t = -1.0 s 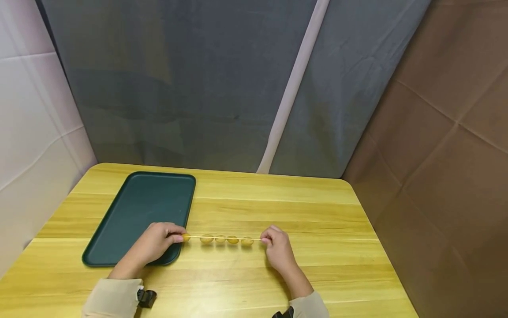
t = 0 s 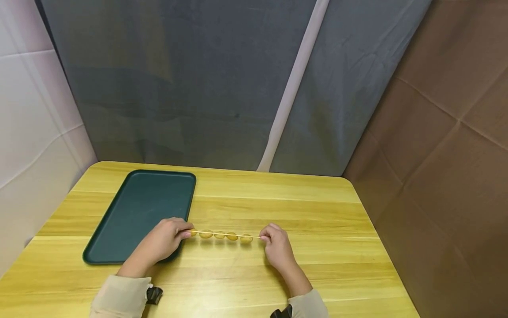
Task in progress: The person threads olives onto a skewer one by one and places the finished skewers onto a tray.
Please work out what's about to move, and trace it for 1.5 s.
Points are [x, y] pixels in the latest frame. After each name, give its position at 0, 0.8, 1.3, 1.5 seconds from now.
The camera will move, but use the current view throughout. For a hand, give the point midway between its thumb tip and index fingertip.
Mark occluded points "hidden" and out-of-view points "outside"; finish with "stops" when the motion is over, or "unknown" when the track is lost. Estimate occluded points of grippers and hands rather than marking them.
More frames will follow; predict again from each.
wooden skewer of yellow olives: [219, 236] [214, 235] [209, 223] [200, 221]
left hand: [184, 231] [180, 226] [160, 217] [149, 222]
right hand: [248, 237] [244, 245] [233, 244] [220, 242]

